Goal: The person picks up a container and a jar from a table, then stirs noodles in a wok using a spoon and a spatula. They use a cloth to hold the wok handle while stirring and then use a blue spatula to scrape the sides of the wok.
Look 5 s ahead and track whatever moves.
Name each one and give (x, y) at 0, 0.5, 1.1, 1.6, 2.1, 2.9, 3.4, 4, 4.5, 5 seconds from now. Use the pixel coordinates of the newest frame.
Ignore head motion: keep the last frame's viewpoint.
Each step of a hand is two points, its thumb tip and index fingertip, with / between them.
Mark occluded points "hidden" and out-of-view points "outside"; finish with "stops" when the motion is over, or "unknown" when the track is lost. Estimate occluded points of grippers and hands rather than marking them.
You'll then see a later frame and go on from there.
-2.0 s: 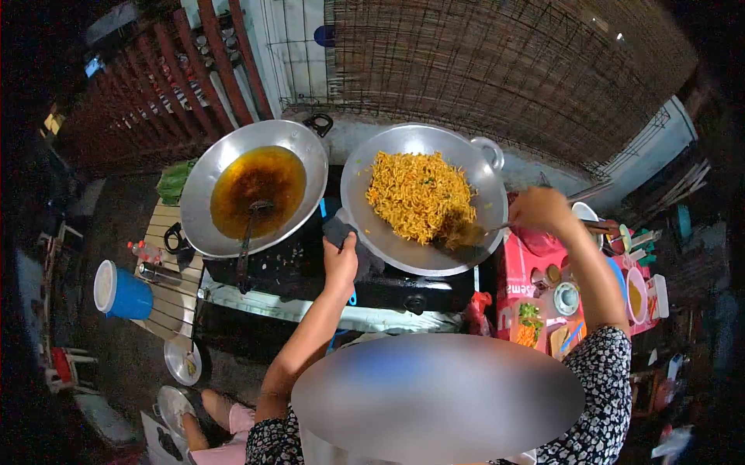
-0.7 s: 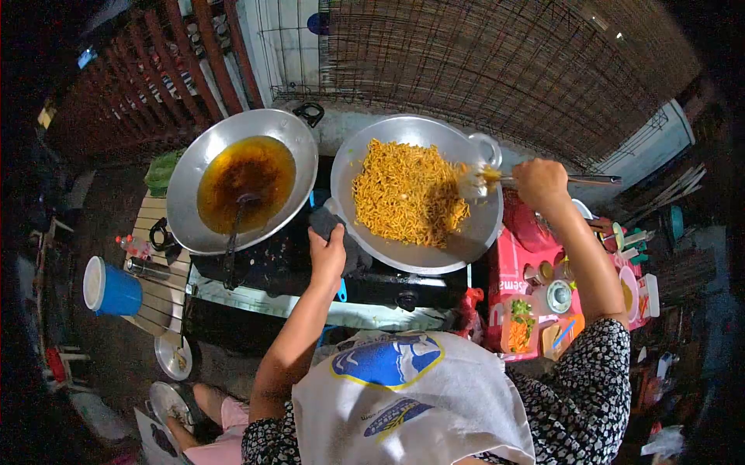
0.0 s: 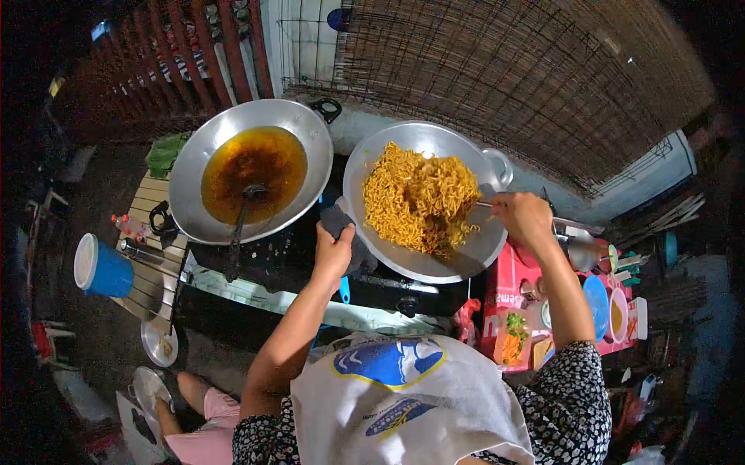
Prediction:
long metal spatula: (501, 207) (512, 189) (495, 205) (513, 166) (500, 180) (465, 208) (477, 239) stops
dark gray cloth: (338, 224) (337, 231) (335, 227) (331, 244) (286, 304) (283, 359) (266, 354) (251, 371) (275, 369) (291, 385)
yellow fried noodles: (419, 199) (418, 198) (414, 200) (416, 206) (418, 207) (416, 214) stops
left hand: (351, 225)/(337, 217) (351, 230)/(331, 219) (353, 228)/(332, 217) (336, 235)/(322, 231) (279, 302)/(278, 294) (283, 382)/(280, 374) (287, 383)/(263, 350) (228, 372)/(246, 347) (255, 359)/(260, 339) (267, 384)/(281, 344)
right hand: (497, 210)/(496, 204) (512, 190)/(511, 187) (477, 202)/(479, 198) (519, 168)/(521, 168) (484, 185)/(485, 182) (473, 213)/(467, 199) (435, 233)/(433, 215) (257, 384)/(239, 359) (276, 388)/(263, 366) (307, 410)/(285, 394)

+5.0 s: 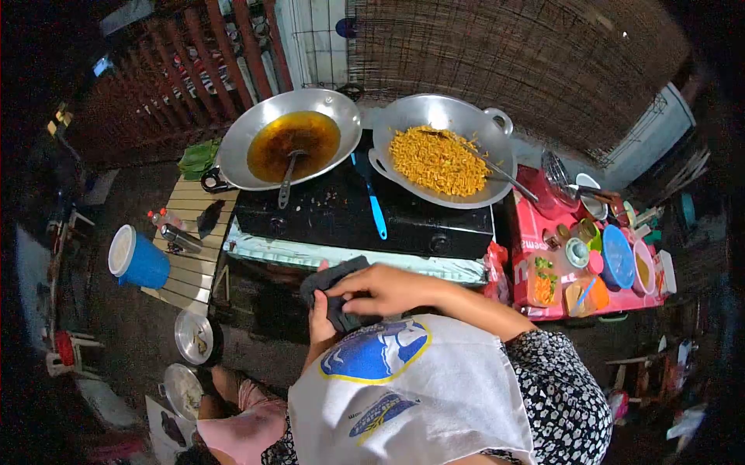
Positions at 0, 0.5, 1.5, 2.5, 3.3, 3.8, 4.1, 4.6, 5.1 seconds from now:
long metal spatula: (494, 169) (478, 156) (497, 152) (516, 151) (503, 144) (530, 155) (498, 172) (504, 132) (521, 155)
dark gray cloth: (336, 291) (347, 267) (336, 257) (365, 185) (379, 177) stops
yellow fried noodles: (439, 160) (439, 160) (440, 149) (437, 138) (441, 143) (444, 136) (438, 148) (434, 138) (432, 139)
left hand: (313, 291)/(326, 264) (320, 269)/(326, 244) (320, 249)/(328, 236) (352, 161)/(366, 162) (376, 160)/(363, 160) (380, 163)/(373, 162) stops
right hand: (352, 306)/(331, 290) (491, 170)/(494, 164) (515, 161)/(508, 152) (545, 149)/(539, 143) (510, 148)/(507, 142) (540, 154)/(536, 150) (486, 172)/(485, 169) (503, 137)/(501, 132) (522, 154)/(520, 150)

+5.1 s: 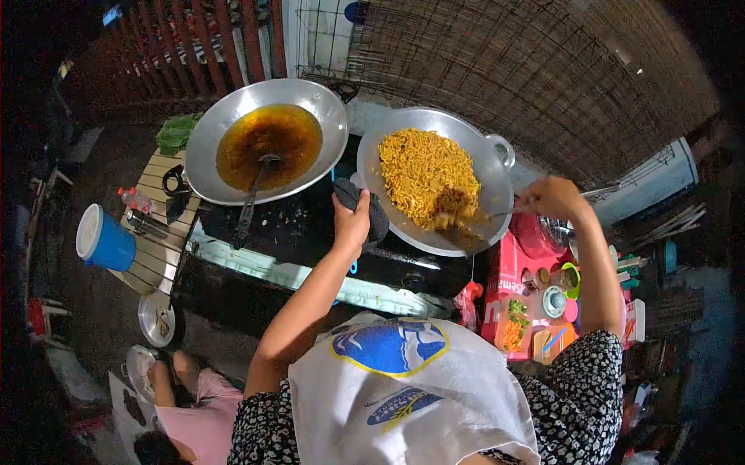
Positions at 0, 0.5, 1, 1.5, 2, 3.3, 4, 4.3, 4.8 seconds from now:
long metal spatula: (524, 209) (491, 189) (535, 194) (503, 195) (538, 167) (491, 157) (484, 147) (490, 147) (476, 140)
yellow fried noodles: (427, 177) (427, 177) (427, 177) (426, 175) (427, 181) (424, 189) (427, 193) (428, 186) (429, 196)
left hand: (366, 192)/(349, 187) (366, 192)/(342, 190) (364, 194)/(337, 198) (361, 193)/(342, 192) (357, 195)/(346, 193) (362, 194)/(342, 191) (364, 193)/(348, 190) stops
right hand: (525, 208)/(523, 201) (489, 192)/(485, 185) (539, 197)/(539, 191) (492, 193)/(493, 187) (537, 167)/(534, 164) (482, 161)/(484, 157) (478, 151)/(479, 148) (482, 152)/(480, 148) (472, 143)/(472, 139)

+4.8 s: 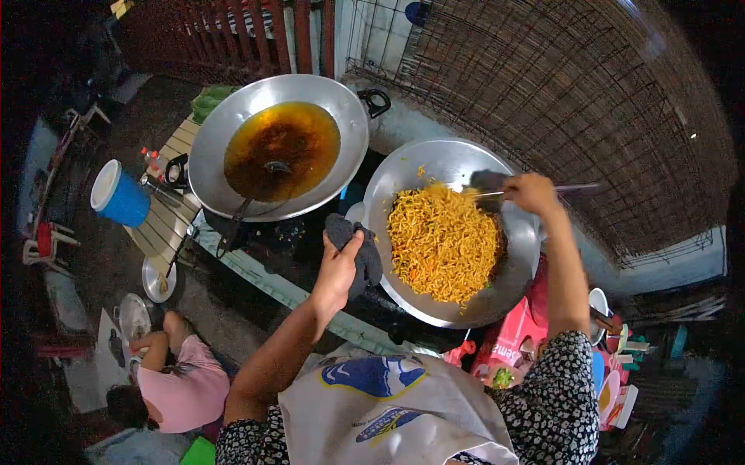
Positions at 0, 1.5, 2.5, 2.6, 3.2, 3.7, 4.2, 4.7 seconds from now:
long metal spatula: (512, 192) (536, 241) (554, 241) (515, 255) (543, 232) (546, 209) (546, 212) (515, 256)
right hand: (507, 195)/(508, 189) (529, 247)/(525, 237) (548, 245)/(547, 239) (501, 258)/(501, 251) (548, 238)/(547, 228) (544, 212)/(545, 207) (543, 221)/(544, 210) (498, 255)/(499, 250)

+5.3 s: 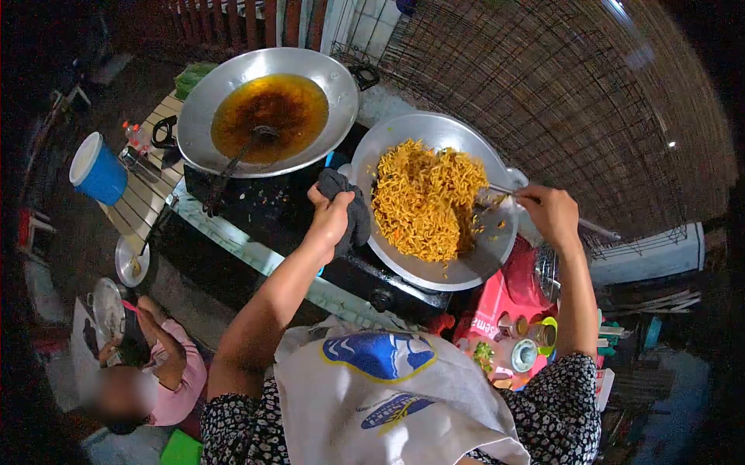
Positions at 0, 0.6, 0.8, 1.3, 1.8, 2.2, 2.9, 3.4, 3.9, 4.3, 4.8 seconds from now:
long metal spatula: (524, 198) (499, 242) (491, 249) (521, 210) (542, 199) (490, 255) (517, 216) (511, 202) (519, 228) (461, 248) (490, 226)
dark gray cloth: (346, 203) (347, 201) (347, 201) (347, 201) (346, 203) (347, 203) (337, 213) (277, 251) (260, 280) (259, 295) (259, 294)
left hand: (349, 191)/(331, 184) (350, 194)/(332, 184) (349, 195)/(330, 186) (350, 195)/(331, 187) (350, 195)/(329, 184) (353, 196)/(330, 184) (339, 206)/(324, 197) (272, 241)/(271, 231) (255, 266)/(258, 254) (248, 281)/(246, 273) (248, 278)/(251, 268)
right hand: (521, 202)/(521, 194) (489, 243)/(490, 239) (460, 234)/(461, 226) (516, 213)/(517, 206) (542, 204)/(544, 199) (469, 246)/(473, 241) (513, 217)/(511, 207) (500, 206)/(498, 199) (529, 226)/(525, 216) (442, 241)/(442, 232) (488, 235)/(482, 228)

